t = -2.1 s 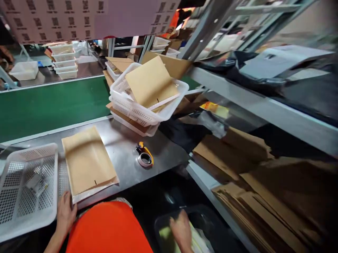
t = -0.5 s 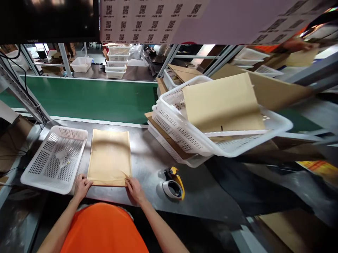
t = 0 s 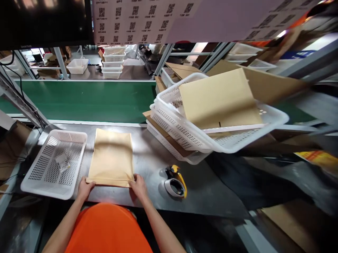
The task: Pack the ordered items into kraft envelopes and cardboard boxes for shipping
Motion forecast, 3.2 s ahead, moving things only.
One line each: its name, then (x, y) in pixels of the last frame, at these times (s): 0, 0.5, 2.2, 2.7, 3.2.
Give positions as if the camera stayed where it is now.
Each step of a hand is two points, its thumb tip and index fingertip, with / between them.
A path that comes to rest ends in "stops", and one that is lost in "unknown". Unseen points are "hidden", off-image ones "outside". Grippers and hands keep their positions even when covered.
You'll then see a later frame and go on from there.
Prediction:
padded kraft envelope: (112, 157) (112, 161) (124, 167) stops
white shipping label: (63, 162) (63, 162) hidden hidden (104, 177)
left hand: (94, 180)/(90, 181) (89, 174)/(93, 183) unknown
right hand: (132, 181)/(133, 177) (130, 181)/(128, 183) unknown

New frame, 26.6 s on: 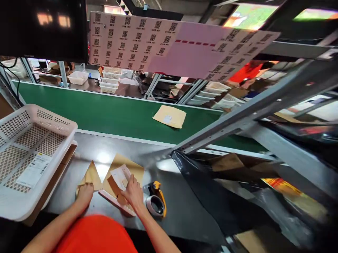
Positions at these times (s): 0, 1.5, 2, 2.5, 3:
bunch of pink and white product packets: (121, 181) (95, 204) (92, 199) (94, 201) (101, 195)
small yellow beauty pouch: (90, 179) (85, 173) (84, 171) (89, 175) (90, 174)
left hand: (91, 190)/(94, 188) (87, 183)/(87, 185) (86, 181)/(87, 184) (84, 180)/(86, 182) (94, 181)/(96, 179)
right hand: (122, 190)/(129, 175) (105, 207)/(97, 193) (101, 204)/(92, 189) (103, 212)/(97, 191) (105, 206)/(105, 194)

